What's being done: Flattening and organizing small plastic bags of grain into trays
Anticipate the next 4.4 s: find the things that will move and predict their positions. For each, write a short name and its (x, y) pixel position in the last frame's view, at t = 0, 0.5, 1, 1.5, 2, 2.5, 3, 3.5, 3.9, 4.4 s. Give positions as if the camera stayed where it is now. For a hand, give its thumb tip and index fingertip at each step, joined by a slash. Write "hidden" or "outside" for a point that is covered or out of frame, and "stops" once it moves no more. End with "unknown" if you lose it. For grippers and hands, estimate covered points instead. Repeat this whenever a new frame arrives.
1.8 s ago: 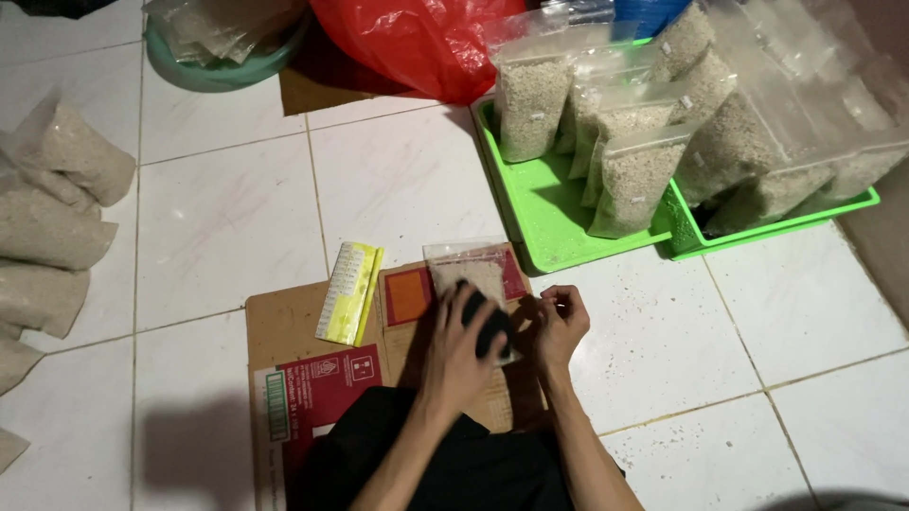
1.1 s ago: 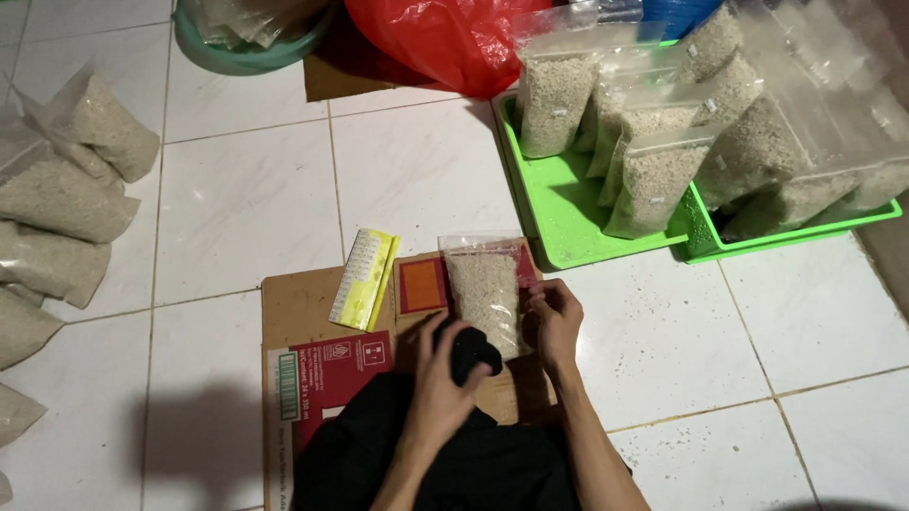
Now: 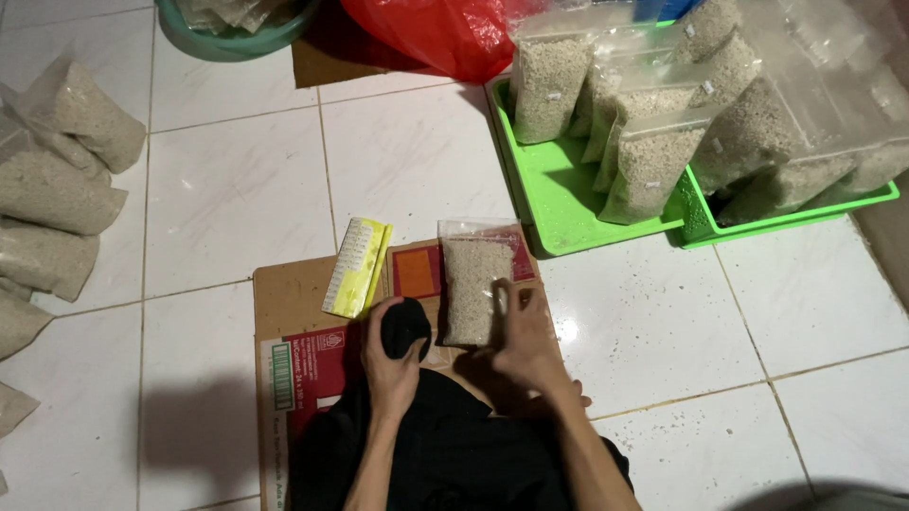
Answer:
black cloth: (405, 326) (402, 324) (404, 322) (432, 315) (652, 298) (693, 323) (711, 314) (806, 345) (818, 358) (783, 347)
left hand: (425, 343)/(403, 302) (419, 335)/(399, 298) (426, 333)/(400, 295) (445, 329)/(441, 306) (606, 315)/(631, 273) (662, 324)/(692, 275) (698, 283)/(697, 271) (732, 312)/(707, 309) (725, 358)/(721, 303) (747, 348)/(751, 314)
right hand: (493, 356)/(499, 284) (493, 372)/(484, 288) (555, 325)/(542, 274) (472, 368)/(458, 295) (674, 316)/(695, 310) (720, 367)/(719, 331) (732, 350)/(778, 298) (816, 359)/(835, 336) (847, 366)/(866, 350) (769, 374)/(791, 342)

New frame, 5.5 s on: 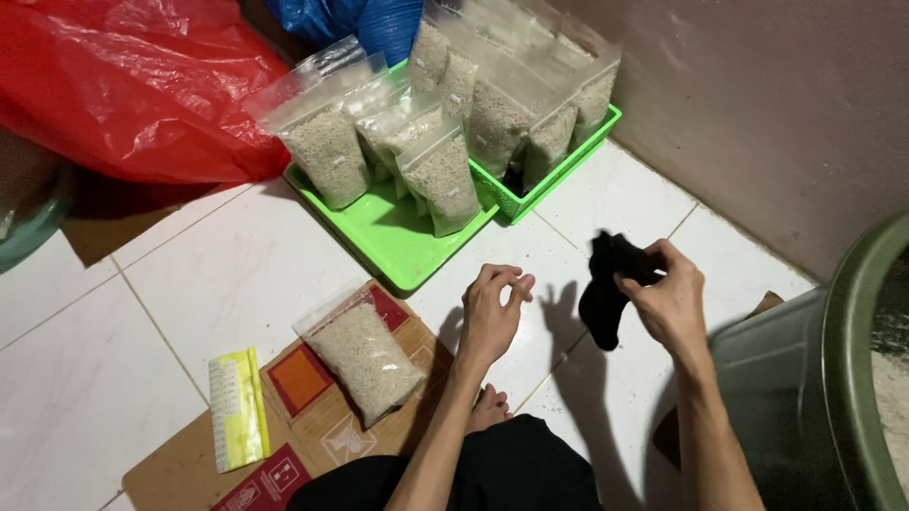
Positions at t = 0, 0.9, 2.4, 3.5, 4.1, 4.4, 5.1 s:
black cloth: (612, 284) (410, 316) (334, 367) (328, 367) (324, 369) (296, 384) (285, 393)
left hand: (529, 279)/(524, 295) (403, 353)/(378, 341) (257, 429)/(246, 428) (237, 413)/(239, 419) (225, 410)/(228, 415) (193, 430)/(189, 435) (213, 419)/(172, 431)
right hand: (616, 279)/(634, 264) (440, 307)/(443, 272) (398, 320)/(396, 300) (395, 302)/(399, 290) (394, 320)/(391, 301) (368, 339)/(358, 313) (360, 346)/(357, 327)

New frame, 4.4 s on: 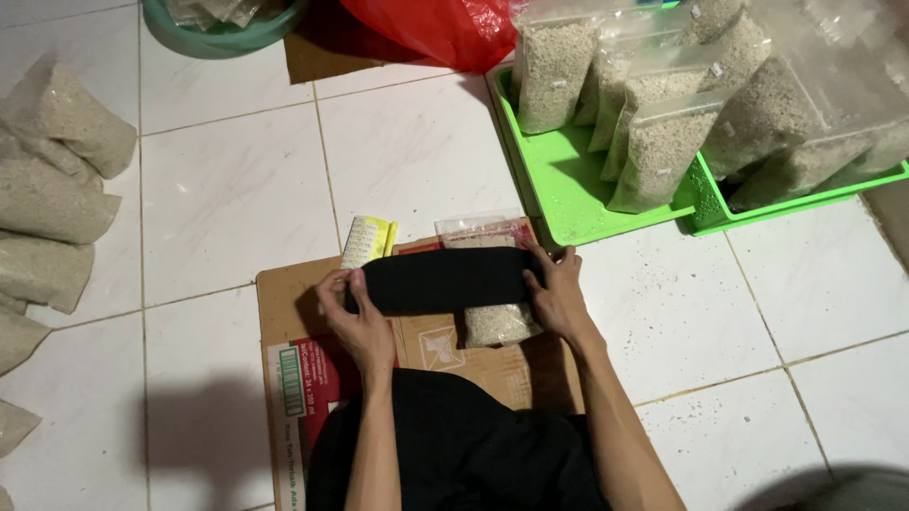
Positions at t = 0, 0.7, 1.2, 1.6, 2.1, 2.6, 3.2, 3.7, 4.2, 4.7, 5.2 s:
black cloth: (447, 280) (440, 282) (472, 275) (485, 272) (485, 271) (439, 273) (471, 275) (475, 273) (482, 269) (491, 271) (471, 270)
left hand: (359, 273)/(352, 275) (381, 273)/(350, 266) (554, 280)/(542, 248) (463, 271)/(435, 261) (454, 277)/(431, 264) (412, 274)/(412, 262) (423, 276)/(420, 263) (435, 275)/(411, 259) (454, 280)/(439, 255) (458, 270)/(460, 261) (402, 269)/(382, 252)
right hand: (522, 273)/(523, 244) (515, 275)/(520, 256) (539, 274)/(541, 252) (508, 277)/(530, 244) (526, 265)/(536, 249) (432, 256)/(437, 228) (514, 261)/(522, 250) (519, 271)/(529, 236) (527, 270)/(528, 240) (536, 270)/(536, 243) (547, 269)/(542, 247)

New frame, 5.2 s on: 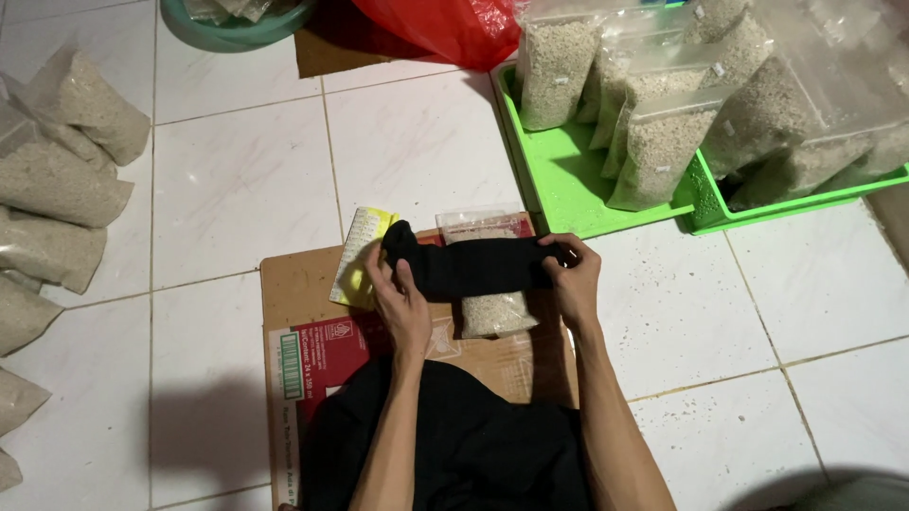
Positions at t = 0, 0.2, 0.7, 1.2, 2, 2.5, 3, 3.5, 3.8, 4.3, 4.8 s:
black cloth: (472, 265) (490, 266) (505, 265) (485, 257) (481, 276) (471, 237) (480, 295) (474, 250) (475, 206) (421, 257) (409, 259)
small clear zip bag of grain: (491, 304) (491, 304) (491, 304) (491, 304) (491, 304) (491, 304) (491, 304) (491, 304) (491, 304) (491, 304) (498, 263)
left hand: (403, 263)/(384, 245) (431, 262)/(422, 237) (486, 282)/(492, 266) (479, 286)/(484, 275) (431, 269)/(442, 275) (414, 256)/(424, 256) (410, 252)/(421, 253) (429, 253)/(439, 253) (432, 257)/(444, 258) (415, 261)/(411, 251) (406, 252)/(405, 235)
right hand: (547, 267)/(543, 245) (550, 267)/(544, 245) (550, 267)/(548, 244) (495, 252)/(500, 234) (464, 333)/(457, 292) (439, 278)/(442, 243) (453, 349)/(450, 306) (457, 281)/(459, 249) (462, 229)/(463, 214) (467, 276)/(498, 233) (471, 285)/(500, 231)

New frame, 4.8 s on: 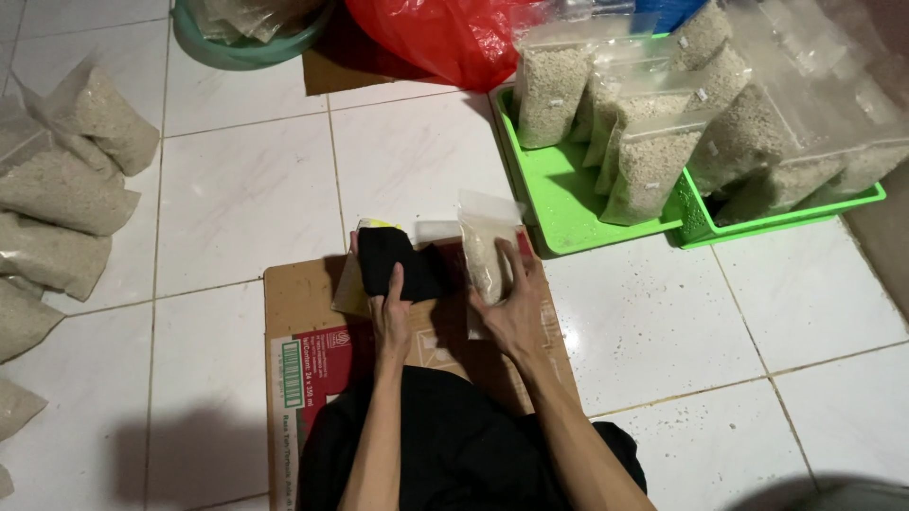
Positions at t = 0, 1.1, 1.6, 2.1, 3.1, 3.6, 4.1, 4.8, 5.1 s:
black cloth: (405, 265) (467, 288) (429, 286) (568, 333) (547, 331) (500, 258) (537, 294) (477, 305) (455, 301)
small clear zip bag of grain: (490, 260) (590, 254) (598, 251) (663, 259) (661, 262) (550, 278) (595, 250) (572, 264) (560, 267)
left hand: (403, 257)/(401, 242) (461, 288)/(463, 287) (460, 290)/(445, 267) (560, 343)/(557, 314) (534, 339)/(540, 315) (526, 264)/(515, 217) (555, 323)/(575, 297) (472, 288)/(458, 255) (447, 283)/(451, 254)
right hand: (465, 291)/(493, 240) (568, 245)/(607, 229) (570, 250)/(619, 232) (633, 248)/(691, 242) (623, 251)/(680, 248) (521, 273)/(534, 235) (566, 258)/(582, 235) (533, 292)/(564, 248) (493, 290)/(510, 278)

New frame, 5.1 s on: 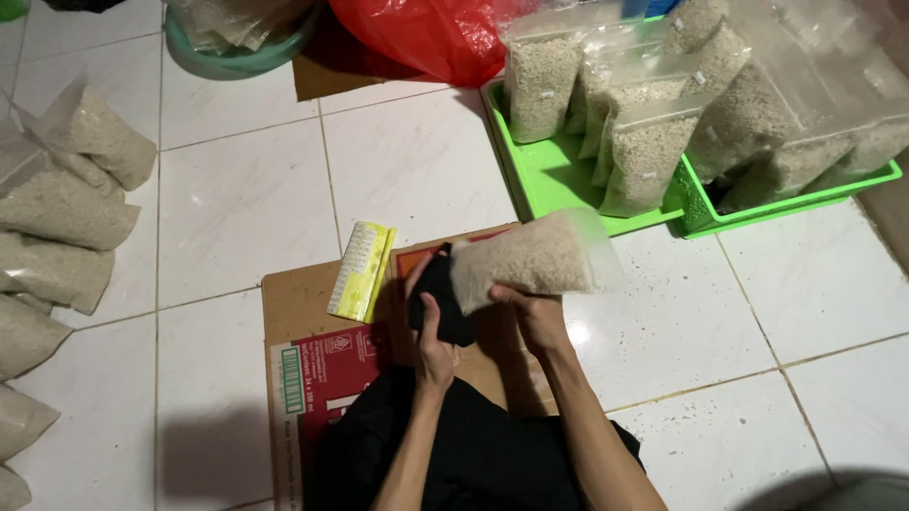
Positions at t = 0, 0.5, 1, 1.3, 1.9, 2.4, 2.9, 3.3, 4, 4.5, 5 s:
black cloth: (439, 298) (426, 290) (420, 328) (557, 345) (425, 304) (434, 289) (413, 291) (401, 286) (483, 251) (415, 317) (403, 329)
small clear zip bag of grain: (531, 258) (590, 261) (610, 257) (632, 265) (575, 261) (497, 270) (493, 284) (491, 274) (479, 266) (475, 283) (486, 286)
left hand: (428, 280)/(434, 252) (430, 283)/(417, 256) (473, 350)/(447, 328) (549, 379)/(548, 374) (422, 293)/(406, 275) (430, 290)/(416, 272) (406, 283)/(394, 267) (396, 284)/(383, 263) (507, 298)/(509, 275) (402, 288)/(381, 284) (373, 286)/(336, 269)
right hand: (480, 286)/(498, 273) (532, 261)/(550, 260) (557, 257)/(592, 263) (582, 262)/(584, 252) (526, 292)/(534, 270) (493, 324)/(513, 241) (479, 331)/(494, 248) (462, 305)/(496, 258) (506, 286)/(515, 242) (494, 264)/(494, 239) (514, 280)/(513, 269)

